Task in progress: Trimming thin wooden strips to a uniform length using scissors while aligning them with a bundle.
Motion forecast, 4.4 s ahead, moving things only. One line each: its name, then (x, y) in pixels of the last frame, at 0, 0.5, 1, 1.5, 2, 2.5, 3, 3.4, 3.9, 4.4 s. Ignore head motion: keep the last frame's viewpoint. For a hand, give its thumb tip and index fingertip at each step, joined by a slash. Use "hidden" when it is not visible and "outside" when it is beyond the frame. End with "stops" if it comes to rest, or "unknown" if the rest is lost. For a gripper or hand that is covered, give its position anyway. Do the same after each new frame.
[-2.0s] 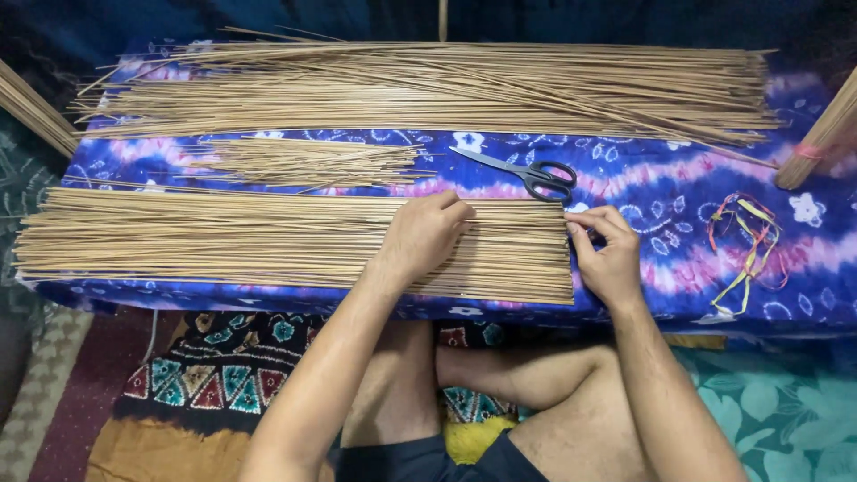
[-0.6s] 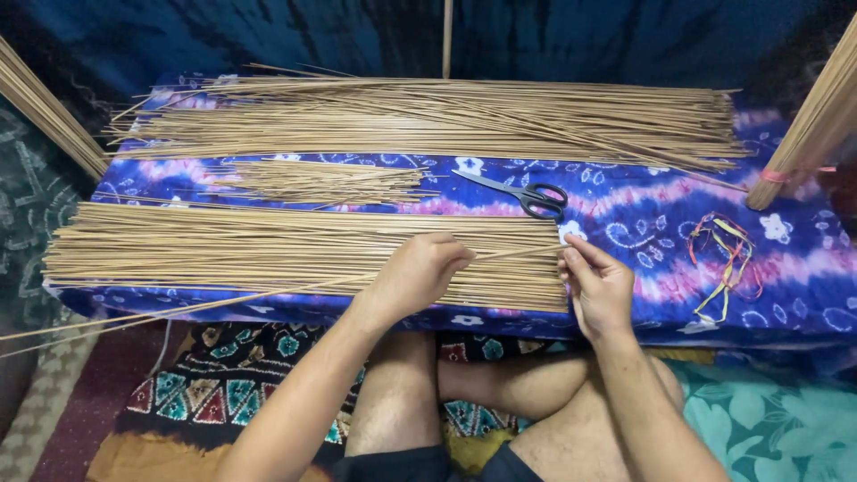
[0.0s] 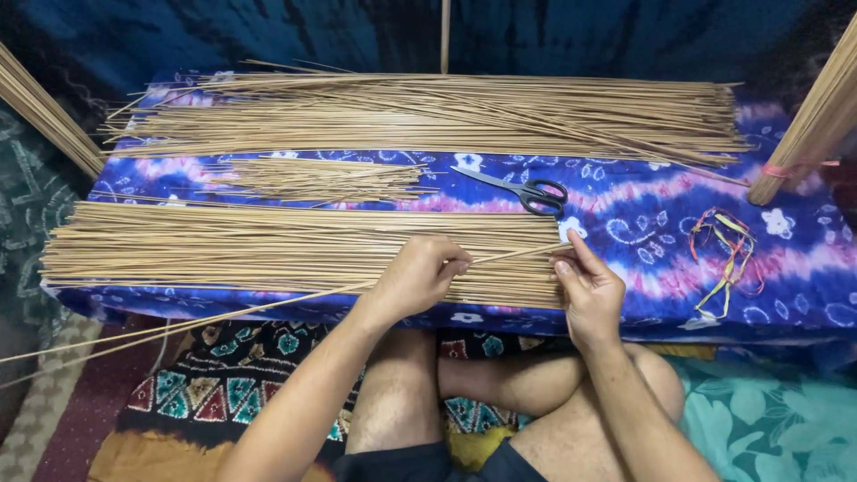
pair of thin wooden strips: (288, 301) (283, 292) (321, 273) (359, 261) (440, 267) (491, 269) (550, 286) (589, 295) (619, 333) (546, 341)
left hand: (464, 266)/(466, 272) (482, 273)/(481, 277) (450, 268)/(448, 271) (462, 267)/(455, 273) (471, 271)/(463, 282) (418, 257)/(417, 255) (454, 268)/(452, 259) (429, 266)/(433, 255) (422, 258)/(423, 241) (435, 245)/(439, 235)
right hand: (557, 267)/(574, 234) (504, 279)/(491, 265) (544, 282)/(534, 279) (519, 285)/(512, 282) (497, 295)/(492, 289) (536, 283)/(534, 283) (524, 290)/(517, 285) (531, 285)/(528, 285) (526, 295)/(519, 300) (505, 292)/(488, 290)

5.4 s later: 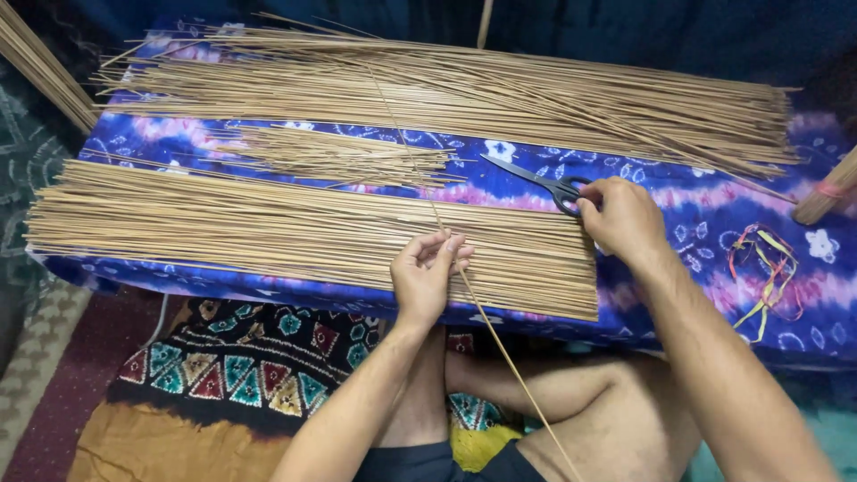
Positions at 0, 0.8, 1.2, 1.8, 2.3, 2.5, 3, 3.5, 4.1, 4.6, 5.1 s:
black-handled scissors: (552, 186) (548, 183) (519, 235) (504, 236) (506, 237) (505, 236) (508, 233) (504, 231) (557, 189) stops
pair of thin wooden strips: (502, 348) (498, 349) (499, 352) (499, 352) (499, 353) (500, 354) (498, 353) (508, 375) (510, 371) (542, 363) (592, 310)
left hand: (455, 241)/(449, 231) (461, 248)/(457, 240) (460, 247)/(458, 242) (457, 253)/(460, 242) (457, 253)/(459, 241) (457, 253)/(461, 242) (459, 253)/(461, 245) (462, 248)/(461, 242) (465, 250)/(461, 245) (454, 207)/(446, 203) (311, 191)/(302, 192)
right hand: (584, 208)/(584, 200) (589, 212)/(593, 202) (527, 269)/(575, 251) (508, 270)/(552, 254) (504, 271)/(556, 256) (510, 268)/(557, 250) (520, 261)/(554, 244) (520, 258)/(554, 242) (591, 209)/(594, 198) (491, 255)/(477, 261) (524, 286)/(520, 301)

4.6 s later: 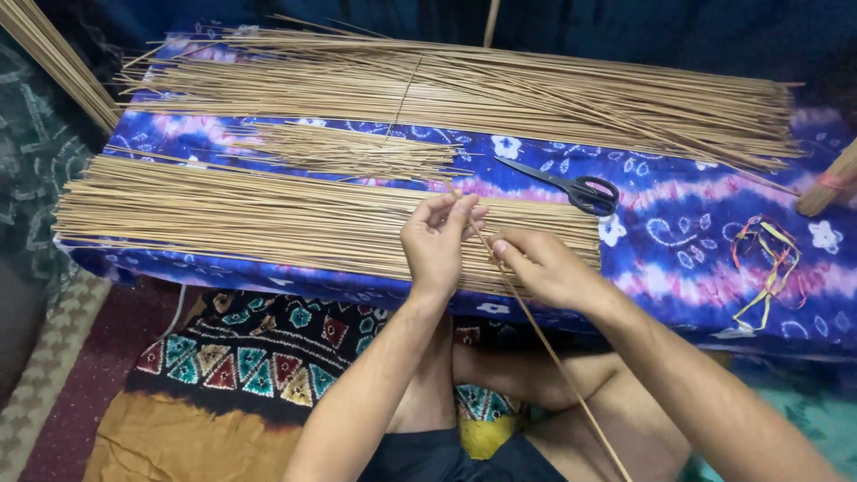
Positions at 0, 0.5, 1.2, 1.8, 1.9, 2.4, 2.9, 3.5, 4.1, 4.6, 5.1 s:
pair of thin wooden strips: (552, 353) (602, 303) (571, 285) (512, 269) (506, 267) (411, 239) (351, 218) (341, 207) (340, 214) hidden hidden
left hand: (467, 201)/(460, 197) (329, 186)/(321, 187) (495, 273)/(491, 275) (503, 274)/(504, 267) (514, 271)/(512, 273) (467, 253)/(467, 253) (460, 232)/(461, 236) (446, 218)/(446, 218) (446, 229)/(446, 225) (446, 230)/(449, 209) (411, 191)/(410, 179)
right hand: (502, 248)/(489, 254) (535, 278)/(531, 293) (525, 278)/(517, 279) (542, 274)/(537, 275) (532, 280)/(528, 281) (572, 270)/(570, 270) (618, 260)/(606, 256) (608, 240)/(605, 228) (603, 252)/(603, 239) (592, 263)/(617, 226) (617, 224)/(622, 208)

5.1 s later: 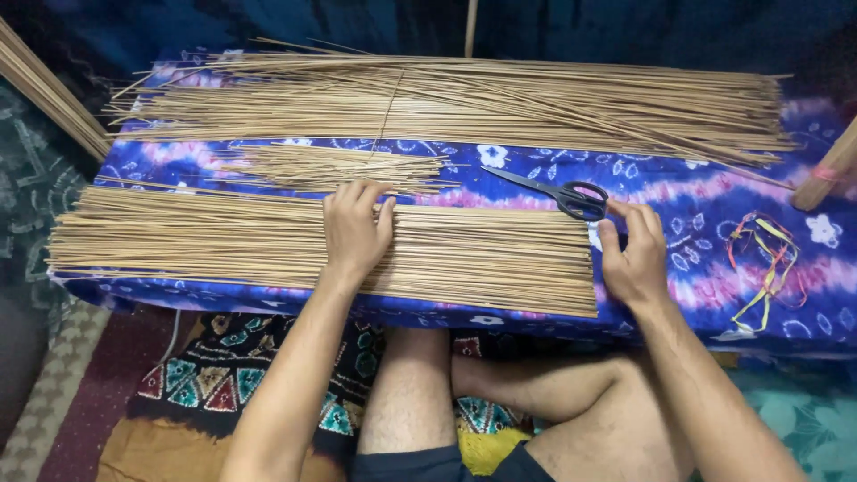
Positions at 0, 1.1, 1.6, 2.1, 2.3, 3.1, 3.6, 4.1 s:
short wooden strip offcut: (387, 115) (358, 164) (347, 177) hidden hidden hidden hidden hidden
long thin wooden strip: hidden hidden hidden hidden hidden (475, 125) (480, 114) (404, 201)
left hand: (393, 202)/(391, 190) (352, 166)/(361, 164) (341, 176)/(349, 177) (422, 157)/(424, 153) (450, 146)/(453, 141) (472, 128)/(474, 129) (477, 123)/(480, 120) (481, 189)/(487, 192)
right hand: (601, 222)/(606, 205) (600, 194)/(601, 197) (600, 198)/(604, 204) (603, 198)/(604, 203) (604, 196)/(603, 203) (609, 191)/(597, 193) (610, 189)/(599, 193) (597, 201)/(596, 199)

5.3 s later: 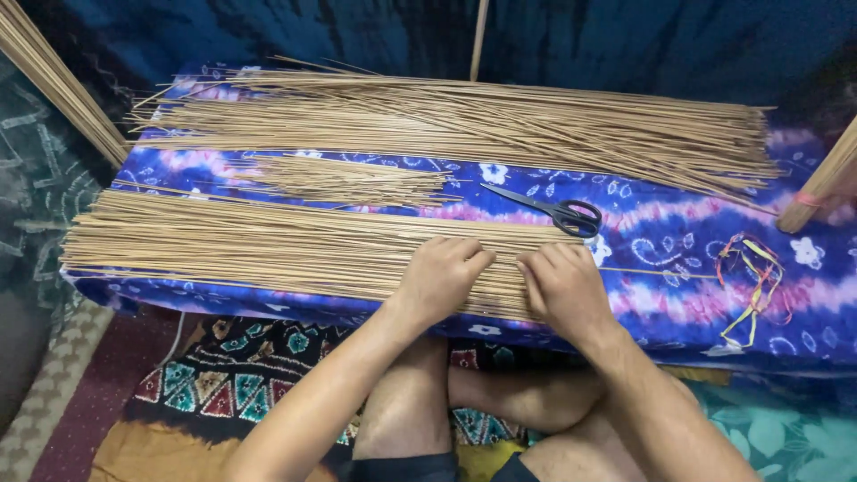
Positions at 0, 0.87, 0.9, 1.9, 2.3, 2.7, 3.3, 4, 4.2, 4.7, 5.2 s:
long thin wooden strip: (388, 242) (270, 217) (271, 219) (306, 233) (308, 230) (301, 223) (293, 286) (299, 289) (300, 290) (306, 264) (368, 254)
left hand: (480, 254)/(489, 260) (486, 259)/(494, 266) (485, 258)/(494, 265) (461, 255)/(460, 251) (456, 254)/(460, 249) (460, 254)/(463, 249) (471, 275)/(472, 277) (467, 280)/(470, 280) (470, 282)/(473, 281) (487, 280)/(483, 280) (478, 266)/(471, 271)
right hand: (523, 266)/(523, 263) (544, 278)/(538, 272) (546, 278)/(540, 271) (581, 268)/(578, 261) (583, 266)/(581, 259) (578, 278)/(569, 272) (594, 265)/(606, 248) (590, 279)/(626, 236) (608, 271)/(642, 226) (520, 287)/(522, 288) (527, 290)/(524, 285)

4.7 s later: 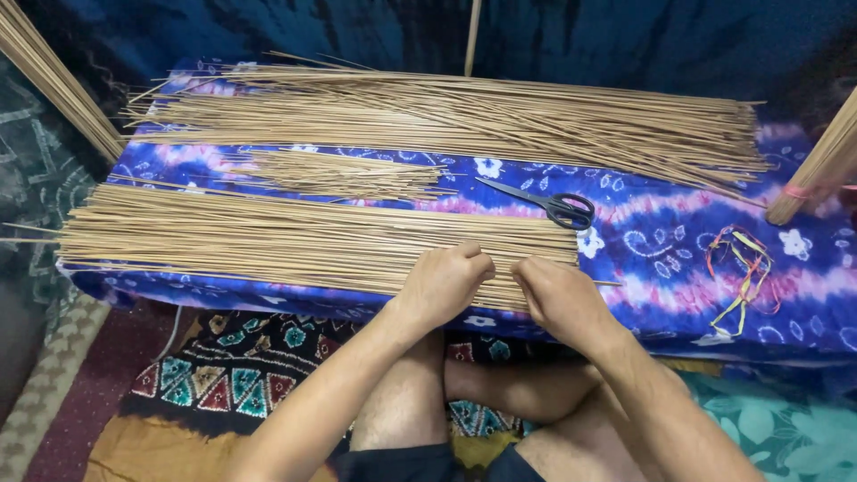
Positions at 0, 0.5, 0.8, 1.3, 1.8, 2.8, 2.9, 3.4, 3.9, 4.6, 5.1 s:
long thin wooden strip: (308, 258) (370, 249) (401, 253) (496, 276) (551, 283) (600, 327) (607, 328) (557, 306) (531, 339) (502, 345) (486, 337)
left hand: (487, 275)/(483, 275) (478, 262)/(471, 266) (478, 265)/(469, 266) (484, 272)/(476, 275) (455, 262)/(447, 266) (472, 278)/(469, 279) (463, 273)/(459, 276) (459, 264)/(458, 245) (456, 245)/(453, 227) (451, 238)/(450, 230) (438, 234)/(437, 226)
right hand: (520, 282)/(521, 283) (527, 284)/(523, 280) (532, 282)/(527, 278) (514, 294)/(511, 289) (549, 289)/(543, 283) (523, 304)/(511, 294) (532, 303)/(517, 296) (543, 294)/(523, 292) (511, 309)/(493, 306) (495, 321)/(480, 315) (565, 220)/(566, 214)

